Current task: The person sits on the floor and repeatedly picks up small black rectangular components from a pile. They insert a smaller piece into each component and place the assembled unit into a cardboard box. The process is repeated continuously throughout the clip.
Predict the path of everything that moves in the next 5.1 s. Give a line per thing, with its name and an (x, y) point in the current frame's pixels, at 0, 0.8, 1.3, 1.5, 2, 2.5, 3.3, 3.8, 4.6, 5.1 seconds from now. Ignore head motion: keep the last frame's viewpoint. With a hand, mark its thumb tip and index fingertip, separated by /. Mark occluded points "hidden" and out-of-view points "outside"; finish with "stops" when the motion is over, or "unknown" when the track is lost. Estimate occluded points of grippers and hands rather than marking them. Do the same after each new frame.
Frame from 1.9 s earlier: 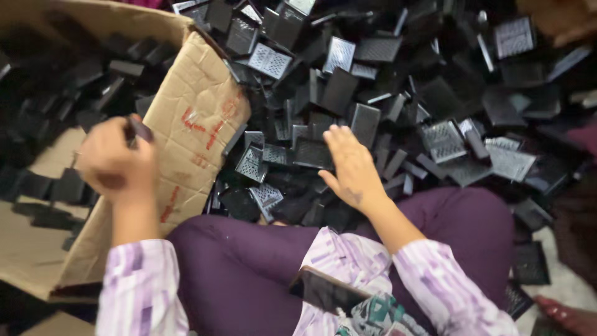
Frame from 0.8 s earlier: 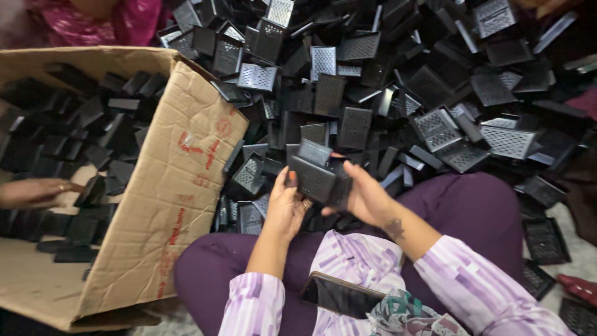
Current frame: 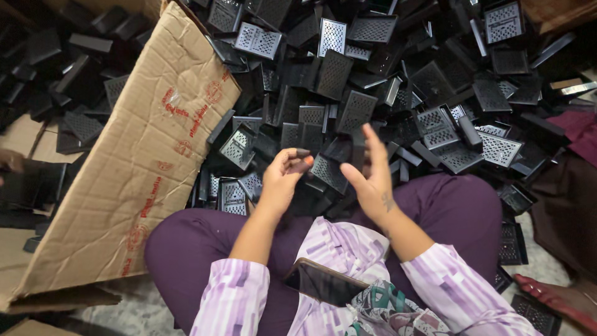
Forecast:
black perforated plastic case half: (326, 173) (322, 167) (324, 186) (326, 190) (323, 189) (327, 182) (335, 178) (330, 171) (336, 181) (323, 173)
black perforated plastic case half: (343, 151) (338, 170) (340, 185) (341, 188) (329, 187) (337, 184) (351, 175) (337, 169) (345, 179) (327, 168)
left hand: (304, 165)/(304, 153) (311, 168)/(313, 154) (322, 187)/(337, 168) (320, 179)/(337, 164) (323, 179)/(336, 161) (332, 208)/(340, 154) (351, 218)/(325, 144) (340, 199)/(332, 148) (345, 208)/(340, 156) (314, 161)/(313, 151)
right hand: (341, 169)/(366, 128) (328, 196)/(335, 156) (330, 206)/(329, 164) (332, 205)/(331, 165) (323, 194)/(327, 160) (329, 196)/(333, 165) (338, 192)/(334, 164) (333, 204)/(335, 156) (329, 209)/(337, 165) (328, 186)/(339, 169)

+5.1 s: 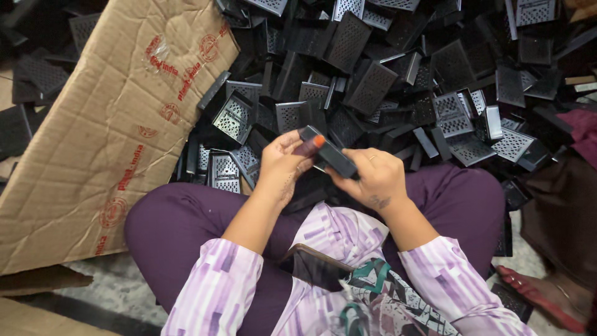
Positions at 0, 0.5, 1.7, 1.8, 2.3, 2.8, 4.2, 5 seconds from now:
black perforated plastic case half: (324, 156) (319, 154) (53, 61) (34, 66) hidden hidden hidden hidden
black perforated plastic case half: (329, 151) (322, 149) (59, 58) (41, 64) hidden hidden hidden hidden
black perforated plastic case half: hidden hidden hidden hidden (265, 127) (331, 152) (280, 121) (312, 154)
left hand: (316, 142)/(314, 131) (338, 156)/(313, 130) (75, 65)/(40, 62) (69, 62)/(46, 74) (276, 126)/(272, 122) (341, 145)/(339, 142) (282, 121)/(274, 111) (327, 145)/(311, 135)
right hand: (329, 171)/(343, 154) (327, 178)/(342, 170) (323, 184)/(312, 172) (322, 183)/(313, 171) (330, 155)/(330, 145) (343, 148)/(339, 135) (328, 112)/(297, 78) outside

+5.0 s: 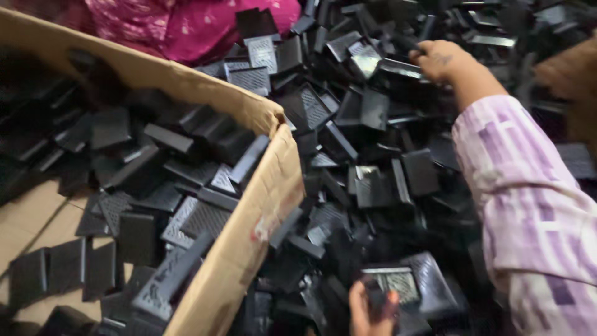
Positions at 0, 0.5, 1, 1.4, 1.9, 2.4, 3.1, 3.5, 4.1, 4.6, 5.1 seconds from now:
black perforated plastic case half: (375, 297) (388, 310) (398, 320) (399, 309) (401, 295) (361, 287) outside outside outside outside outside
black perforated plastic case half: hidden hidden hidden (328, 43) (360, 128) (415, 215) outside outside outside outside outside
left hand: (394, 290)/(369, 271) (412, 303)/(382, 281) (422, 312)/(385, 285) (422, 303)/(392, 282) (421, 296)/(399, 278) (366, 252)/(365, 256) outside/(416, 311) outside outside outside outside
right hand: (407, 56)/(407, 54) (390, 101)/(396, 104) (441, 232)/(448, 230) (315, 58)/(331, 54) (356, 152)/(367, 144) (414, 237)/(412, 223) outside outside outside outside outside

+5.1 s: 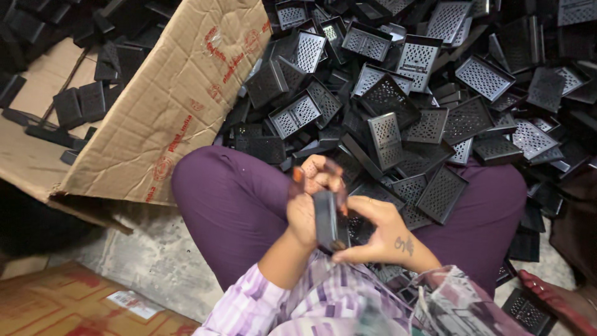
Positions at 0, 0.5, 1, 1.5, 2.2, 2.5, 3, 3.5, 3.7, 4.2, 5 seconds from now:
black perforated plastic case half: (325, 221) (330, 212) (89, 74) hidden hidden hidden hidden hidden hidden hidden hidden
black perforated plastic case half: (338, 221) (335, 209) (94, 72) hidden hidden hidden hidden hidden hidden hidden hidden
black perforated plastic case half: hidden hidden hidden hidden (278, 99) (342, 154) (374, 123) (360, 115) (377, 110) (385, 108) (410, 122)
black perforated plastic case half: hidden hidden hidden (364, 157) (406, 132) (368, 151) (385, 116) (368, 107) (385, 102) (393, 98) (420, 113)
left hand: (291, 174)/(333, 172) (293, 171)/(310, 181) (52, 85)/(50, 101) (134, 44)/(102, 34) (264, 106)/(254, 87) (335, 159)/(335, 128) (395, 137)/(374, 111) (384, 126)/(362, 104) (397, 125)/(374, 100) (404, 122)/(388, 102) (413, 148)/(400, 106)
right hand: (338, 257)/(341, 205) (329, 236)/(343, 226) (343, 204)/(351, 194) (364, 172)/(371, 155) (426, 154)/(437, 119) (387, 165)/(378, 138) (389, 157)/(392, 115) (378, 156)/(379, 114) (387, 150)/(393, 108) (388, 147)/(400, 99) (457, 122)/(439, 99)

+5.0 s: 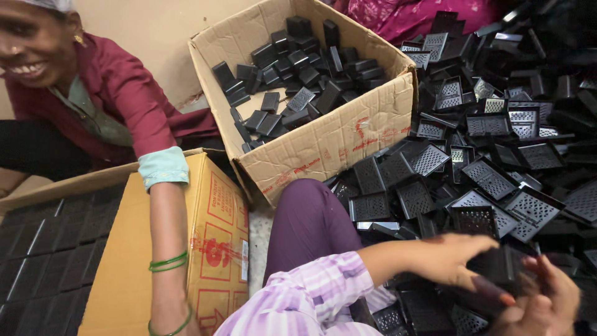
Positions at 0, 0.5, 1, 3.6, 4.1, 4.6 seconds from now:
black perforated plastic case half: (499, 270) (499, 324) (531, 310) hidden hidden hidden
black perforated plastic case half: (515, 268) (506, 322) (536, 306) hidden hidden hidden
yellow cardboard carton flap: hidden hidden hidden (29, 317) (62, 303) (60, 314)
left hand: (491, 297)/(500, 252) outside/(513, 320) (492, 315)/(492, 285) (102, 296)/(64, 283) (145, 217)/(118, 213) (396, 280)/(395, 244)
right hand: (550, 296)/(543, 266) (540, 315)/(538, 286) (545, 307)/(545, 289) unknown

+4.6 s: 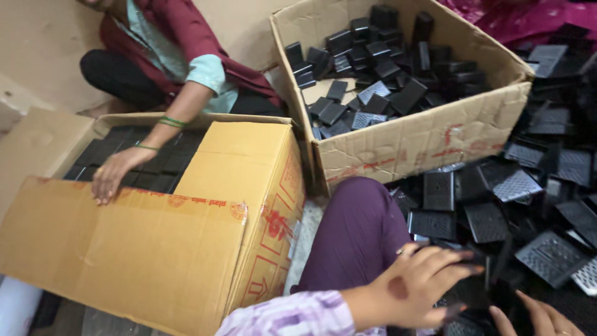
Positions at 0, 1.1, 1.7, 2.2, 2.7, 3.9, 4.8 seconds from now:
black perforated plastic case half: hidden (464, 288) (460, 303) (480, 264) (501, 318) (494, 306) (478, 329)
black perforated plastic case half: hidden hidden outside outside (546, 330) (506, 315) outside
left hand: (458, 310)/(467, 272) (451, 293)/(461, 277) (467, 322)/(474, 300) (465, 269)/(465, 248) outside/(508, 301) outside/(504, 296) (467, 334)/(477, 318)
right hand: (497, 303)/(519, 286) outside outside outside outside/(564, 327) outside/(526, 320) outside/(557, 318)

